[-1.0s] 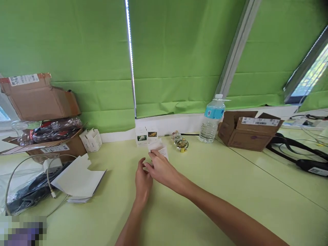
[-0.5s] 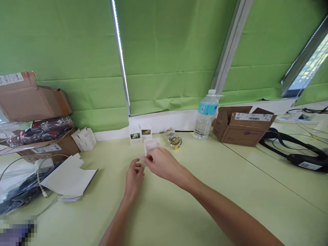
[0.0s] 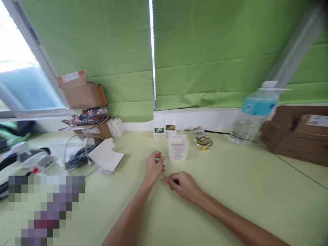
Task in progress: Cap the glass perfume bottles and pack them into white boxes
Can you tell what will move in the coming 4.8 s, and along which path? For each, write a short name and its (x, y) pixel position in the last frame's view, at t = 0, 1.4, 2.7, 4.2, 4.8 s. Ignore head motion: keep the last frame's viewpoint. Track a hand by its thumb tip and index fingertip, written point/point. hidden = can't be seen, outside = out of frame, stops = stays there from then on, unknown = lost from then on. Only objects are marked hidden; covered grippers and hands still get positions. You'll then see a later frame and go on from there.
white cardboard insert: (107, 156) (107, 156) (165, 168) (171, 169) (199, 130)
left hand: (164, 156)/(163, 154) (93, 149)/(94, 147) (159, 170)/(155, 164) (158, 171)/(161, 163) (182, 151)/(178, 141)
right hand: (168, 178)/(173, 190) (165, 180)/(174, 190) (176, 170)/(168, 163) (183, 174)/(178, 170) (209, 133)/(201, 133)

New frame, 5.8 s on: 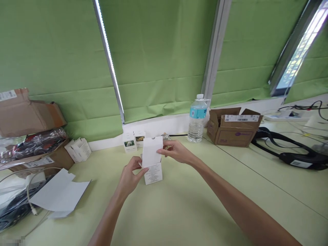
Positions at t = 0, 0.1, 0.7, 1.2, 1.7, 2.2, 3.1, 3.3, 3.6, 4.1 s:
white perfume box: (153, 174) (153, 174) (153, 173) (152, 172) (152, 171) (133, 161) stops
white cardboard insert: (152, 151) (152, 152) (150, 158) (149, 162) hidden hidden hidden hidden hidden hidden
round glass perfume bottle: (169, 146) (169, 146) (169, 146) (169, 146) (169, 146) (169, 146) (170, 148) (171, 148) (170, 154) (161, 166)
left hand: (148, 169)/(143, 164) (147, 169)/(144, 165) (147, 169)/(143, 164) (147, 169)/(141, 164) (149, 179)/(149, 168) (131, 171)/(129, 165) (130, 168)/(124, 161) (127, 168)/(124, 164) (141, 174)/(140, 174) (148, 177)/(148, 174)
right hand: (160, 152)/(159, 153) (160, 152)/(157, 153) (157, 157)/(160, 159) (157, 162)/(156, 165) (156, 168)/(154, 168) (173, 141)/(171, 143) (174, 148)/(171, 145) (175, 150)/(173, 147) (174, 156)/(172, 153) (167, 168)/(163, 162)

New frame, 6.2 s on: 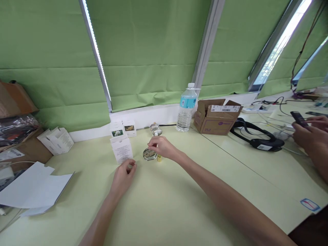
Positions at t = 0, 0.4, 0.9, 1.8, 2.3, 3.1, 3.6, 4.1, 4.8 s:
white perfume box: (122, 150) (122, 150) (122, 150) (122, 150) (122, 150) (122, 150) (126, 151) (141, 157) (140, 159)
round glass perfume bottle: (150, 154) (150, 154) (150, 154) (150, 154) (150, 154) (149, 154) (151, 147) (142, 140) (139, 150)
gold bottle cap: (159, 158) (159, 158) (160, 157) (150, 143) (149, 146) (150, 146) (154, 139) (153, 133) (146, 145)
left hand: (136, 166)/(137, 165) (136, 166)/(137, 165) (137, 166)/(137, 165) (137, 166)/(137, 165) (137, 165)/(137, 165) (119, 157)/(108, 149) (125, 159)/(121, 152) (137, 164)/(134, 154) (137, 165)/(135, 155)
right hand: (149, 148)/(151, 150) (149, 149)/(151, 150) (158, 158)/(159, 152) (150, 146)/(149, 143) (150, 148)/(150, 148) (152, 156)/(152, 153) (152, 147)/(155, 146) (150, 143)/(148, 136) (145, 155)/(146, 151)

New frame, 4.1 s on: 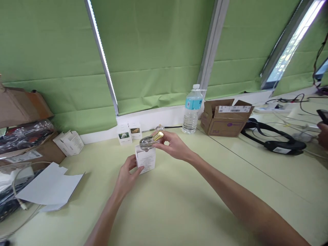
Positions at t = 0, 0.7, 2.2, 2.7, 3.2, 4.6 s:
round glass perfume bottle: (147, 143) (145, 153) (144, 161) hidden hidden hidden
gold bottle cap: (158, 136) (151, 148) (148, 160) hidden hidden hidden
left hand: (142, 167)/(139, 156) (143, 167)/(141, 157) (144, 168)/(144, 158) (144, 169)/(144, 160) (145, 170)/(146, 161) (134, 158)/(137, 153)
right hand: (155, 145)/(153, 139) (151, 157)/(151, 153) (145, 171)/(147, 163) (143, 171)/(149, 164) (144, 171)/(152, 165) (149, 151)/(147, 147)

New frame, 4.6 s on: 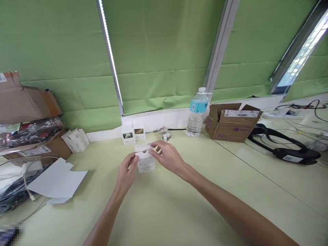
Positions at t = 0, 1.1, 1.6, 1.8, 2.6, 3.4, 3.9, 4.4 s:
white perfume box: (146, 160) (146, 162) (146, 162) (146, 162) (144, 161) (142, 158) (145, 154) (143, 139)
left hand: (138, 158)/(140, 153) (138, 160)/(140, 155) (137, 158)/(140, 154) (138, 159)/(140, 154) (141, 163)/(139, 155) (143, 167)/(136, 153) (137, 164)/(138, 163) (135, 163)/(137, 164)
right hand: (152, 151)/(151, 147) (152, 153)/(149, 151) (151, 152)/(149, 152) (152, 153)/(149, 153) (149, 161)/(152, 163) (146, 165)/(147, 161) (151, 159)/(151, 153) (147, 143)/(148, 139)

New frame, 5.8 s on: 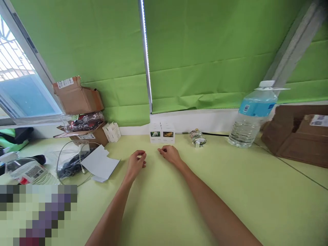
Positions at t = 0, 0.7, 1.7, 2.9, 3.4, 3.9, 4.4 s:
white perfume box: (115, 132) (114, 131) (122, 133) (163, 155) (169, 158) stops
left hand: (147, 154)/(146, 154) (114, 142)/(111, 131) (124, 137)/(119, 135) (156, 159)/(155, 150) (163, 162)/(164, 154) (164, 165)/(165, 151) (151, 158)/(152, 158)
right hand: (160, 150)/(162, 155) (159, 149)/(162, 154) (160, 147)/(163, 153) (171, 154)/(166, 157) (181, 155)/(178, 162) (175, 161)/(176, 152) (175, 165)/(178, 171)

